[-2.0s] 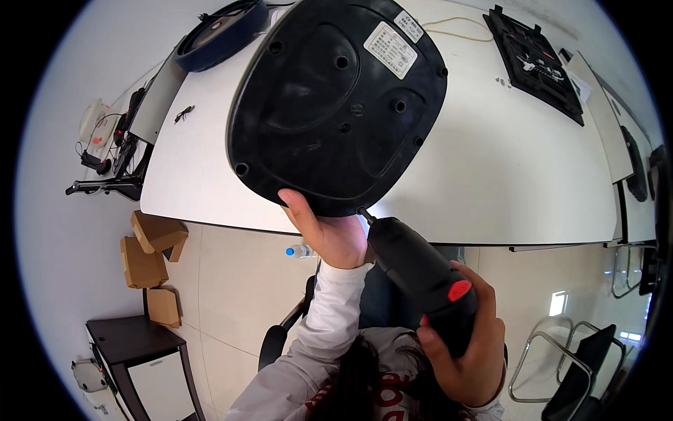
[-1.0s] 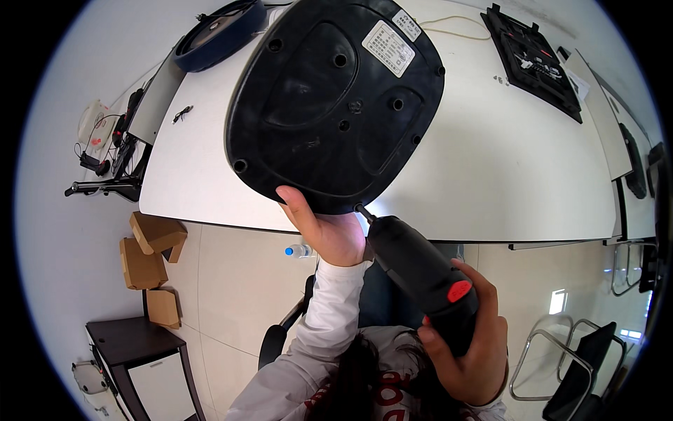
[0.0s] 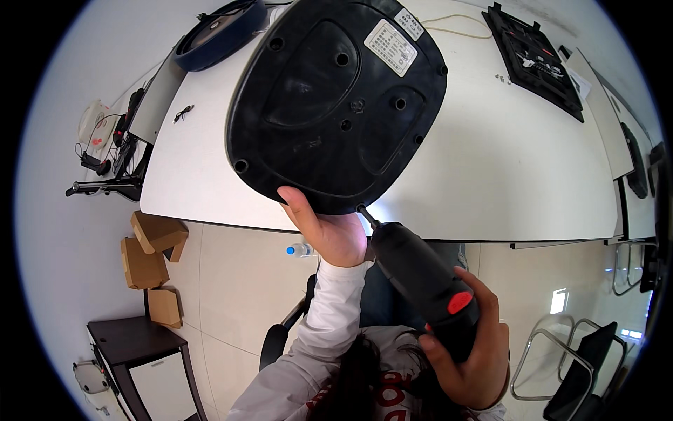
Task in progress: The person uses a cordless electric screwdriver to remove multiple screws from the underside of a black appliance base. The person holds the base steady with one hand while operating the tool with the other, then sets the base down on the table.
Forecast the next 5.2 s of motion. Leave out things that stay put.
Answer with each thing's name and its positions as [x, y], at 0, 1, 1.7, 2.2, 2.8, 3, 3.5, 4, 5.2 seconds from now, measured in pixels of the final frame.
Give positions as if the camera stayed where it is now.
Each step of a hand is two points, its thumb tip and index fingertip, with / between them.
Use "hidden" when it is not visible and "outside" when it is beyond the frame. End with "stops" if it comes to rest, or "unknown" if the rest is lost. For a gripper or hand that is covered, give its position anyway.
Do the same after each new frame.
white fan base with black underside: hidden [331, 108] [360, 104] [351, 109] [352, 106] [344, 106] [353, 104] stops
black and red cordless screwdriver: [424, 282] [431, 300] [439, 288] [418, 251] [430, 226] [411, 236] [374, 251] [384, 261] [377, 261]
right hand: [419, 335]/[463, 270] [415, 356]/[461, 280] [431, 358]/[460, 279] [394, 348]/[472, 255] [427, 347]/[491, 228] [403, 357]/[477, 231] [369, 371]/[436, 227] [364, 374]/[436, 231] [359, 356]/[427, 234]

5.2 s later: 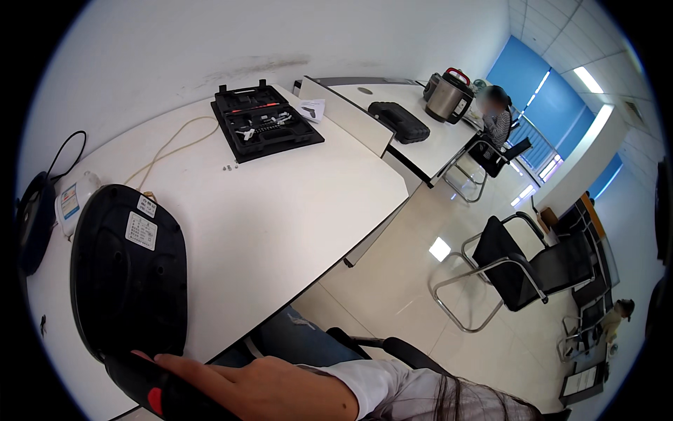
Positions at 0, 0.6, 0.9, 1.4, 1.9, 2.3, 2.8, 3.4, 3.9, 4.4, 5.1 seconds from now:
black and red cordless screwdriver: [158, 392] [161, 390] [148, 386] [150, 390] [156, 392] [159, 392] [156, 389] [158, 389] [158, 390] [348, 277] [321, 211]
left hand: [141, 323]/[132, 315] [143, 334]/[129, 328] [160, 343]/[131, 343] [165, 351]/[145, 351] [175, 354]/[163, 350] [174, 352]/[157, 350] [170, 351]/[149, 351] [165, 351]/[139, 353] [178, 357]/[144, 360] [140, 355]/[120, 337] [124, 347]/[108, 332]
right hand: outside/[166, 367] outside/[165, 355] outside/[198, 344] outside/[211, 347] outside/[189, 358] outside/[190, 358] outside/[190, 355] outside/[188, 356] outside/[193, 356] [474, 303]/[441, 245] [320, 244]/[332, 207]

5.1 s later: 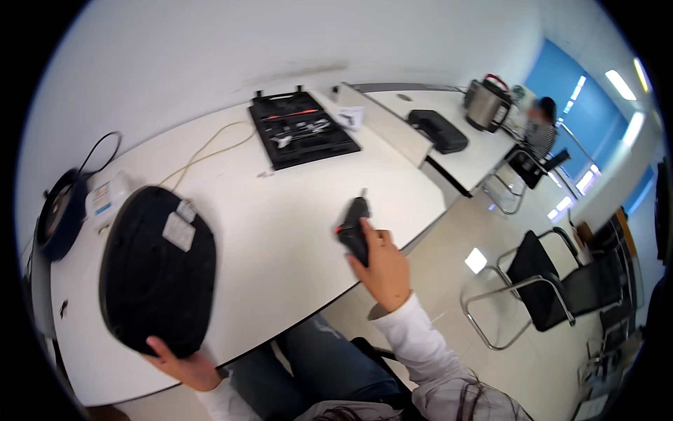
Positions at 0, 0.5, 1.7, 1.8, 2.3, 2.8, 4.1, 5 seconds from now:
white fan base with black underside: [159, 270] [150, 248] [131, 226] [122, 229] [122, 229] [121, 231] [127, 224] [133, 220]
black and red cordless screwdriver: [354, 229] [354, 213] [358, 216] stops
left hand: [145, 341]/[131, 325] [134, 307]/[116, 295] [120, 265]/[97, 241] [120, 263]/[96, 239] [119, 264]/[94, 241] [118, 268]/[93, 244] [129, 262]/[102, 243] [129, 264]/[99, 248]
right hand: [353, 257]/[368, 220] [327, 245]/[337, 207] [171, 158]/[176, 159] [188, 168]/[188, 171] [203, 163]/[206, 152] [155, 180]/[154, 147] [185, 222]/[188, 216] [267, 155]/[271, 154]

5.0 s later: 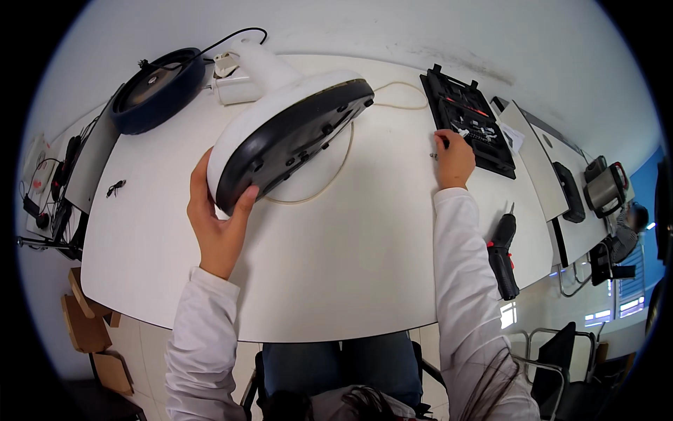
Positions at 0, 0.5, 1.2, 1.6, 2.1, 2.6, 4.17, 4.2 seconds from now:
white fan base with black underside: [288, 135] [285, 139] [280, 136] [282, 137] [281, 138] [274, 129] [294, 150] [294, 152]
left hand: [256, 185]/[215, 147] [254, 200]/[202, 163] [256, 187]/[215, 147] [259, 186]/[222, 146] [256, 186]/[219, 146] [242, 178]/[209, 140] [305, 172]/[315, 127] [301, 173]/[313, 125]
right hand: [436, 136]/[439, 136] [432, 125]/[434, 123] [368, 104]/[346, 68] [386, 86]/[380, 40] [379, 100]/[370, 68] [330, 183]/[335, 152] [344, 105]/[333, 119] [344, 104]/[333, 120]

